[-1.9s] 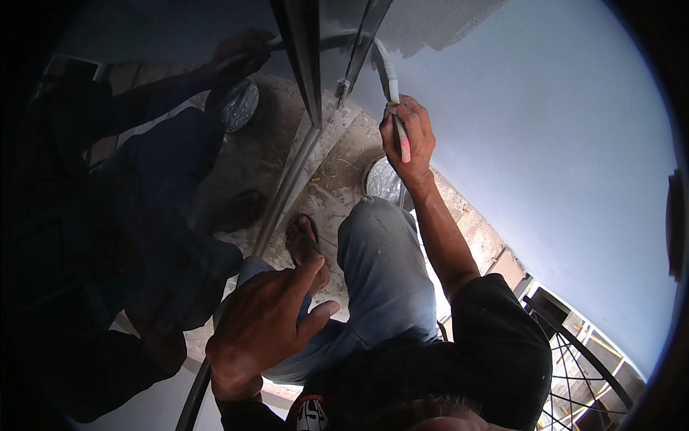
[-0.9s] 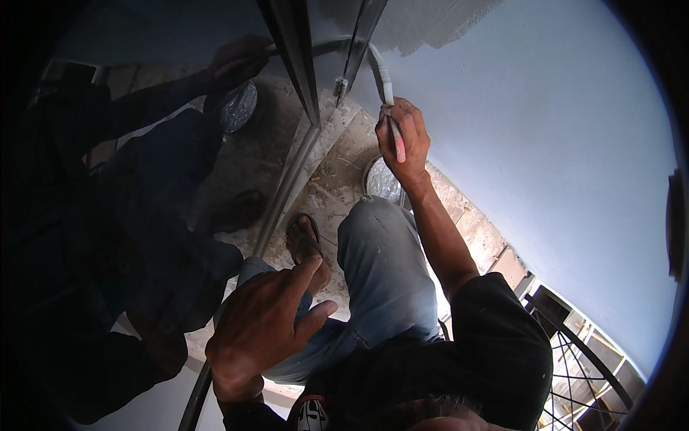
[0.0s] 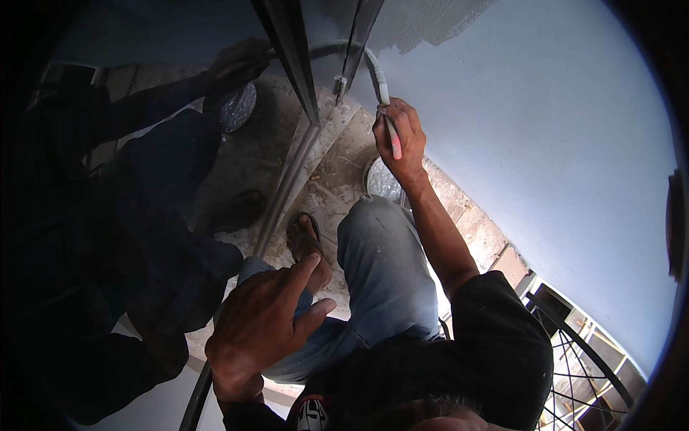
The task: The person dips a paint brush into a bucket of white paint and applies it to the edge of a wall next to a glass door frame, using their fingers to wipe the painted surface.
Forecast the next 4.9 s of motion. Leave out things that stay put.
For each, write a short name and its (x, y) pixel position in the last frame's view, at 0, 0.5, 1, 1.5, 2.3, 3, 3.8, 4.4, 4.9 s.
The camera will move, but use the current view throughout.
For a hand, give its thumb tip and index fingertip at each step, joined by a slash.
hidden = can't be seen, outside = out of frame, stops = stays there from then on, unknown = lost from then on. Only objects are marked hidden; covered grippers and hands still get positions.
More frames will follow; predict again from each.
paint brush with red-tipped handle: (384, 102) (382, 104) (380, 105) (379, 106) (377, 108) (376, 109) (388, 132) (372, 121) (368, 117)
left hand: (329, 308)/(311, 258) (328, 306)/(310, 257) (325, 307)/(309, 256) (323, 306)/(307, 255) (323, 304)/(304, 255) (323, 304)/(303, 255) (321, 304)/(302, 255) (319, 306)/(299, 258) (314, 307)/(297, 259)
right hand: (379, 117)/(384, 107) (378, 118)/(381, 109) (377, 119)/(381, 110) (374, 121)/(378, 110) (375, 123)/(378, 112) (372, 123)/(375, 112) (384, 143)/(394, 135) (370, 130)/(374, 121) (367, 127)/(369, 117)

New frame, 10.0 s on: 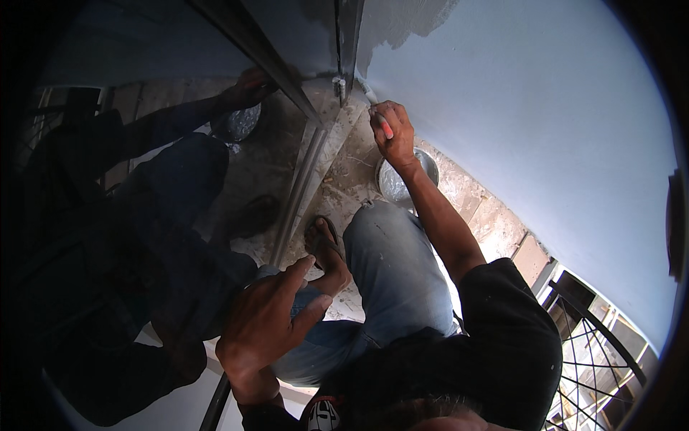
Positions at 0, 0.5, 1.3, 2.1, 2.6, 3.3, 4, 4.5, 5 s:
right hand: (374, 120)/(375, 109) (375, 119)/(377, 108) (383, 122)/(390, 118) (375, 122)/(380, 114) stops

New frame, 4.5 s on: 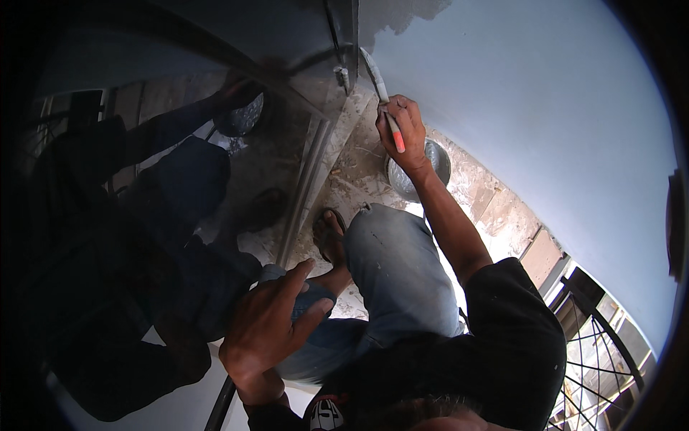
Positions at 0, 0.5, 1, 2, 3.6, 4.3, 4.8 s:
paint brush with red-tipped handle: (384, 101) (382, 103) (380, 103) (379, 116) (366, 105) (369, 102) (375, 102)
right hand: (380, 115)/(383, 106) (379, 117)/(383, 106) (377, 117)/(382, 108) (380, 130)/(376, 118) (372, 116)/(367, 108) (377, 116)/(369, 106) (379, 117)/(372, 105)

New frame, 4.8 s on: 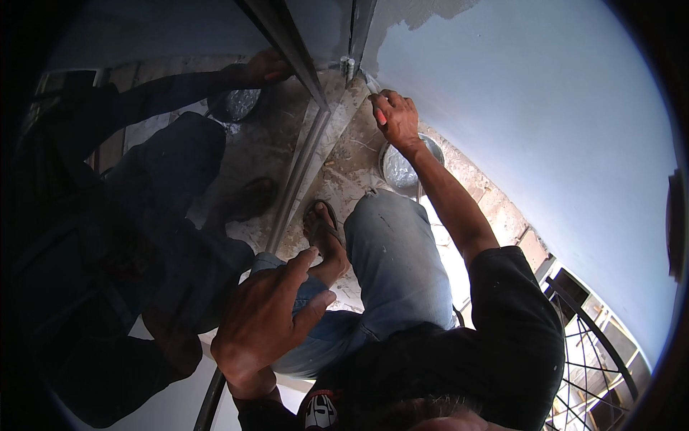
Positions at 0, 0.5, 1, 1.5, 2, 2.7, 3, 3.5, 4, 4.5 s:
paint brush with red-tipped handle: (375, 96) (381, 100) (369, 102) (363, 99) (364, 98) (377, 109) (366, 107) (357, 99) stops
right hand: (378, 111)/(371, 98) (384, 119)/(378, 105) (375, 115)/(368, 106) (372, 112)/(363, 100) (372, 110)/(365, 98) (382, 122)/(374, 110) (372, 121)/(366, 110) (366, 112)/(360, 103) stops

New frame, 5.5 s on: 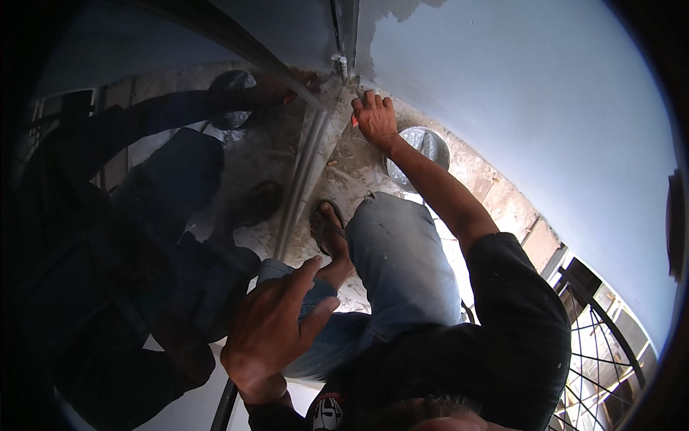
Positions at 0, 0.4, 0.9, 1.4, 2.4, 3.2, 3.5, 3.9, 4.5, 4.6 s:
paint brush with red-tipped handle: (355, 102) (351, 100) (349, 101) (349, 105) (352, 99) (444, 144) (424, 148) (423, 154) (406, 87) (412, 84)
left hand: (332, 305)/(313, 261) (332, 302)/(315, 259) (326, 302)/(313, 256) (329, 302)/(311, 256) (328, 294)/(318, 252) (350, 281)/(328, 237) (341, 269)/(331, 229) (345, 273)/(325, 235) (346, 279)/(325, 237) (344, 281)/(323, 240)
right hand: (360, 112)/(357, 105) (354, 109)/(352, 101) (351, 110)/(350, 103) (347, 113)/(347, 107) (353, 107)/(351, 100) (441, 147)/(445, 142) (422, 151)/(426, 147) (423, 153)/(426, 150) (408, 106)/(410, 95) (409, 105)/(412, 94)

